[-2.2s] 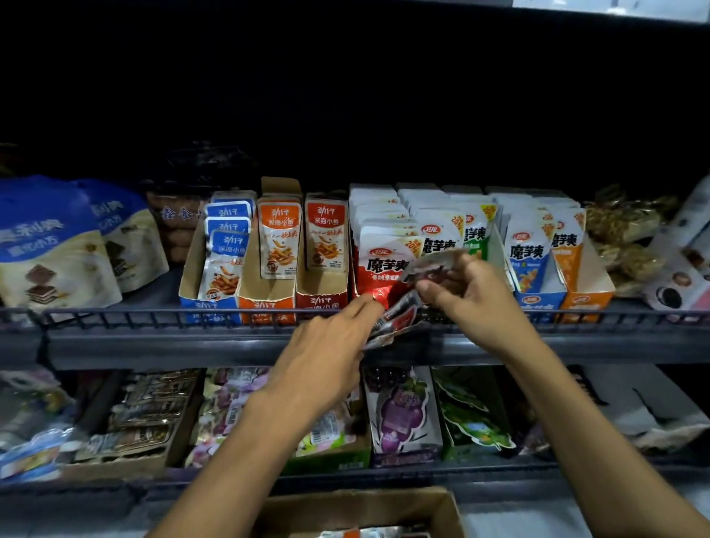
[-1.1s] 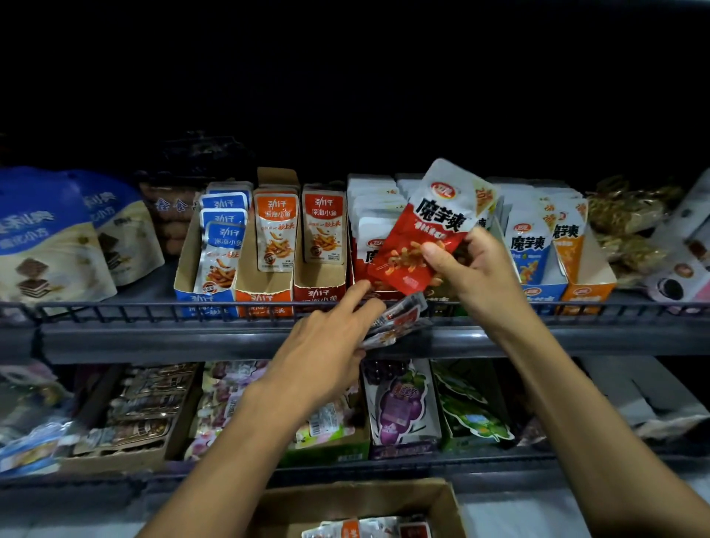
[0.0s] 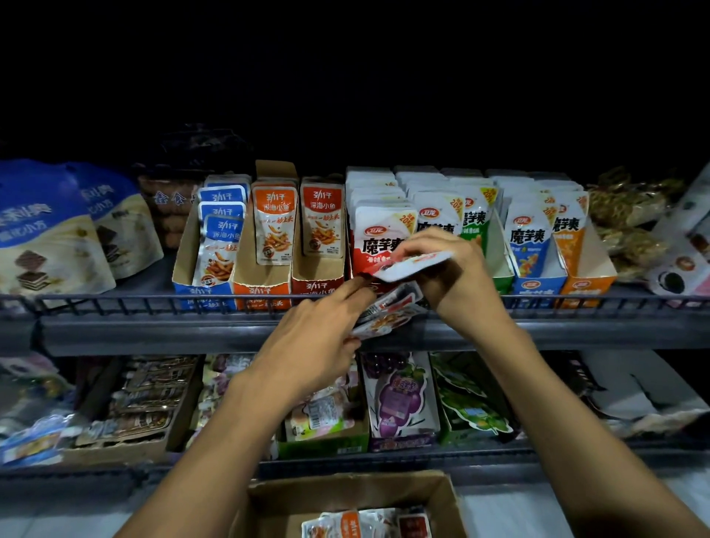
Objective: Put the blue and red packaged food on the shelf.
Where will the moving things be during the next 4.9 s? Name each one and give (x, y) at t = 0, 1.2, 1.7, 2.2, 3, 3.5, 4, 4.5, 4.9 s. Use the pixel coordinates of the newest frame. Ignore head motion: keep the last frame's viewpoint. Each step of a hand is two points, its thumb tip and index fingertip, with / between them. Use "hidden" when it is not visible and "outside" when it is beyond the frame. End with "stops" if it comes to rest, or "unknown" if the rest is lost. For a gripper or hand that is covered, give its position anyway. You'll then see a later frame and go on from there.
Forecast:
red and white konjac snack packet: (406, 266) (386, 253) (447, 193) (451, 172) (389, 251) (372, 258) stops
stack of small red and white snack packets: (388, 312) (388, 311) (384, 308) (382, 280) (380, 290) (375, 293) (351, 302) (330, 309) (314, 327)
red and white fish snack packet: hidden hidden hidden hidden hidden hidden (331, 286) (295, 291) (290, 260)
red and white fish snack packet: hidden hidden hidden hidden hidden hidden (318, 367) (328, 377) (315, 351)
red and white fish snack packet: hidden hidden hidden hidden hidden hidden (397, 272) (368, 248) (342, 245)
left hand: (363, 338)/(378, 287) (363, 341)/(381, 287) (363, 337)/(383, 287) (363, 314)/(377, 263) (363, 321)/(374, 271) (359, 323)/(372, 269) (364, 328)/(352, 285) (354, 305)/(350, 279) (340, 287)/(331, 258)
right hand: (409, 272)/(394, 257) (397, 266)/(395, 263) (441, 221)/(438, 217) (438, 201)/(437, 194) (398, 213)/(396, 223) (378, 225)/(372, 182) (437, 242)/(439, 230) (357, 298)/(350, 283) (342, 296)/(337, 271)

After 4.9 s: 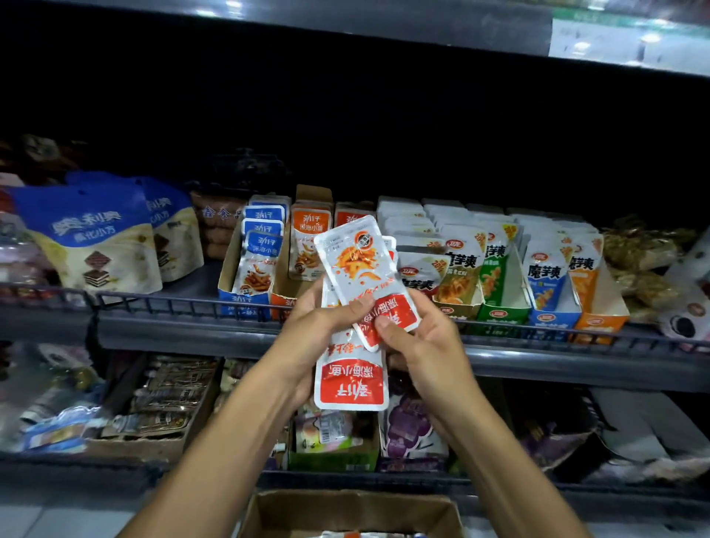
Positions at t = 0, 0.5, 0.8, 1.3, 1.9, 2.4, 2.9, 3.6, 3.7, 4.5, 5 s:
stack of small red and white snack packets: (351, 338) (338, 332) (330, 337) (271, 290) (266, 268) (261, 255) (242, 237) (251, 252) (249, 253) (278, 261) (293, 263)
red and white fish snack packet: (366, 280) (397, 299) (388, 316) (324, 199) (317, 236) (258, 242) (258, 242) (258, 242) (258, 242) hidden hidden
red and white fish snack packet: (351, 361) (337, 354) (325, 361) (276, 297) (274, 275) (278, 266) (308, 247) (355, 218) (353, 237) (346, 249) (340, 248)
red and white fish snack packet: (381, 268) (352, 263) (352, 273) (244, 254) (230, 232) (216, 218) (226, 243) (246, 257) (245, 256) (274, 265) (288, 268)
orange and white fish snack packet: hidden hidden hidden hidden hidden hidden (245, 203) (250, 219) (247, 219) (283, 222) (287, 213)
left hand: (378, 304)/(368, 279) (372, 327)/(367, 284) (363, 337)/(361, 294) (282, 268)/(289, 263) (269, 242)/(266, 243) (269, 229)/(266, 230) (266, 232)/(278, 231) (267, 239)/(268, 239) (267, 236)/(266, 236) (299, 254)/(289, 249) (318, 268)/(305, 256)
right hand: (378, 313)/(374, 290) (395, 300)/(388, 293) (390, 316)/(388, 294) (373, 220)/(373, 205) (350, 218)/(344, 208) (288, 210)/(316, 223) (335, 232)/(339, 226) (351, 181)/(342, 168) (342, 204)/(335, 195) (344, 210)/(345, 202) (276, 249)/(282, 206)

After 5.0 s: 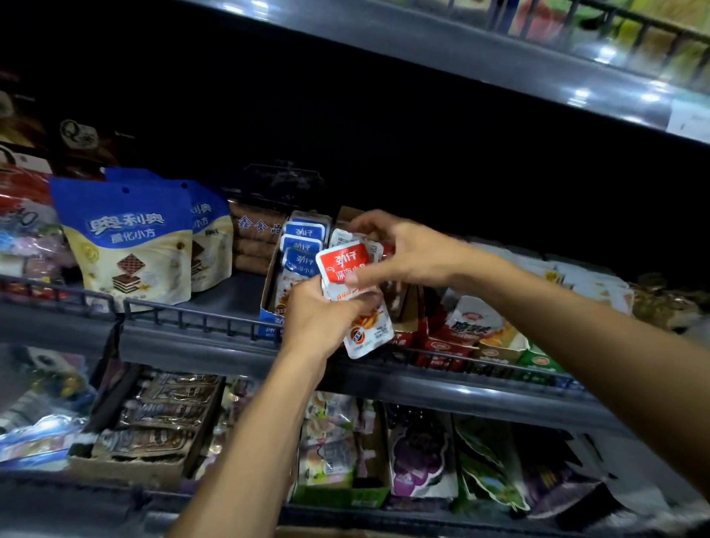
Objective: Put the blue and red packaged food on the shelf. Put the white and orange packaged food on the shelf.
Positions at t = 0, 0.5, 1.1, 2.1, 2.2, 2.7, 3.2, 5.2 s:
red and white fish snack packet: (354, 300) (407, 225) (391, 279) (389, 291) (388, 294) (388, 294) (388, 294) hidden
orange and white fish snack packet: (353, 241) (327, 278) (330, 279) (390, 282) (384, 244) (349, 244) (347, 270) hidden
left hand: (378, 301)/(367, 288) (334, 284)/(336, 269) (336, 296)/(335, 268) (352, 288)/(348, 261) (342, 297)/(338, 272) (347, 319)/(333, 325) (345, 317)/(335, 312) outside
right hand: (344, 279)/(346, 232) (416, 222)/(422, 202) (396, 247)/(398, 231) (379, 244)/(368, 226) (385, 216)/(381, 200) (345, 215)/(345, 201) (356, 250)/(353, 216) unknown

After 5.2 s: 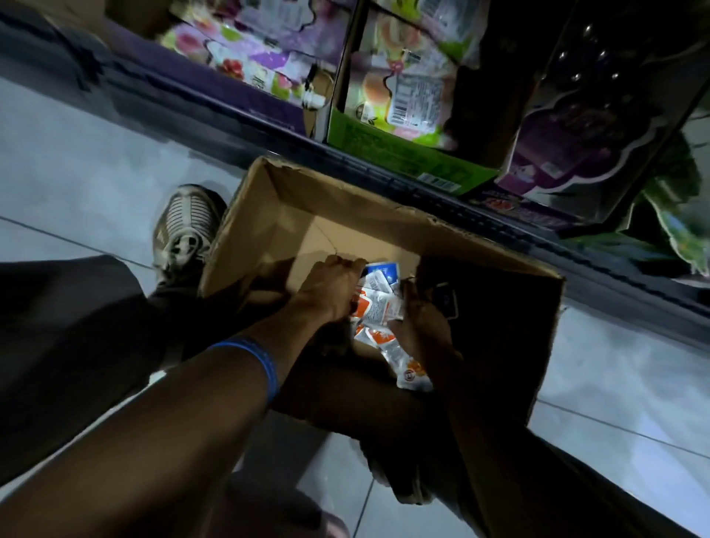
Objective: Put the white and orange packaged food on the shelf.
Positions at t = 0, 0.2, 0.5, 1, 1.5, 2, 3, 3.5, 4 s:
bunch of orange, red and white snack packets: (377, 316) (378, 330) (375, 343) (329, 298) (328, 312) (322, 303) (339, 307) (325, 298) (375, 307)
blue and white fish snack packet: (380, 277) (384, 284) (390, 293) (398, 307) (370, 310) (355, 300) (366, 330) (371, 345) (353, 355)
left hand: (355, 301)/(361, 265) (355, 312)/(365, 288) (357, 349)/(372, 315) (327, 312)/(317, 297) (333, 321)/(324, 305) (327, 315)/(315, 297) (329, 330)/(323, 309) (326, 310)/(320, 293) (368, 308)/(364, 291)

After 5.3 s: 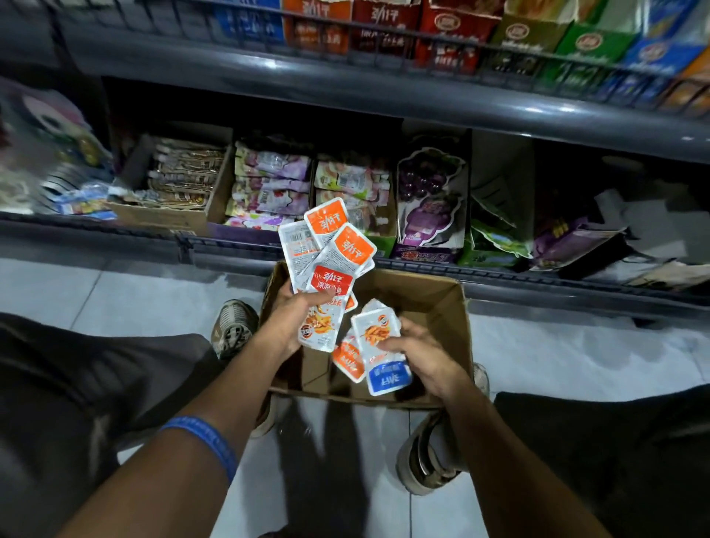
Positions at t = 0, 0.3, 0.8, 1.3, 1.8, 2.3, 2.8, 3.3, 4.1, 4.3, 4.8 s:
bunch of orange, red and white snack packets: (325, 272) (339, 287) (345, 292) (344, 269) (341, 171) (311, 46) outside outside outside outside outside
blue and white fish snack packet: (382, 351) (405, 312) (390, 297) (382, 277) (446, 178) (442, 110) outside outside outside outside outside
orange and white fish snack packet: (352, 355) (373, 309) (358, 300) (355, 291) (385, 161) (368, 11) outside outside outside outside outside
orange and white fish snack packet: (327, 220) (346, 234) (372, 236) (377, 208) (385, 65) outside outside outside outside outside outside
left hand: (336, 296)/(324, 280) (347, 313)/(338, 291) (346, 298)/(354, 297) (361, 286)/(355, 269) (364, 188)/(351, 171) (342, 62)/(323, 38) outside outside outside outside outside
right hand: (382, 347)/(381, 327) (402, 307)/(401, 287) (385, 290)/(390, 273) (378, 269)/(392, 244) (441, 166)/(451, 152) (435, 95)/(465, 76) outside outside outside/(244, 1) outside outside

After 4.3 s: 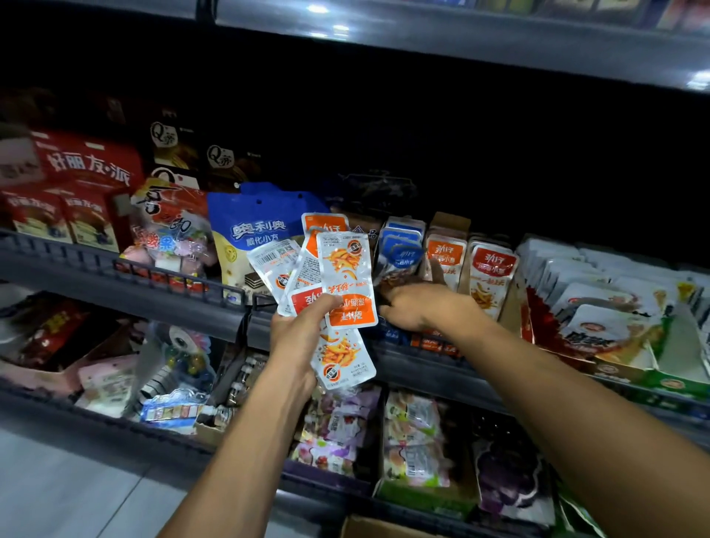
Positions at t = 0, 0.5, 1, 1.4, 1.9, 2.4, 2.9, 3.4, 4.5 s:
bunch of orange, red and white snack packets: (319, 295) (331, 299) (369, 295) (362, 292) (372, 292) (383, 300) (389, 296) (368, 293) (365, 291)
blue and white fish snack packet: (397, 277) (399, 270) (406, 265) (412, 260) stops
orange and white fish snack packet: (346, 280) (360, 283) (418, 257) (475, 235) (443, 284) (447, 302) (447, 302) (447, 302) hidden
orange and white fish snack packet: (325, 224) (341, 227) (360, 224) (375, 221) (395, 220) (413, 231) (474, 225) (465, 280) (438, 297)
left hand: (342, 300)/(328, 291) (356, 304)/(341, 294) (400, 293)/(388, 288) (387, 290)/(376, 286) (394, 293)/(382, 286) (409, 299)/(398, 288) (410, 293)/(398, 285) (391, 287)/(373, 284) (386, 286)/(370, 284)
right hand: (376, 306)/(382, 295) (392, 287)/(396, 300) (427, 284)/(429, 275) (501, 214)/(484, 204) (443, 243)/(428, 228) (404, 256)/(422, 238) (486, 193)/(486, 198) (450, 223)/(451, 236) (432, 313)/(427, 262)

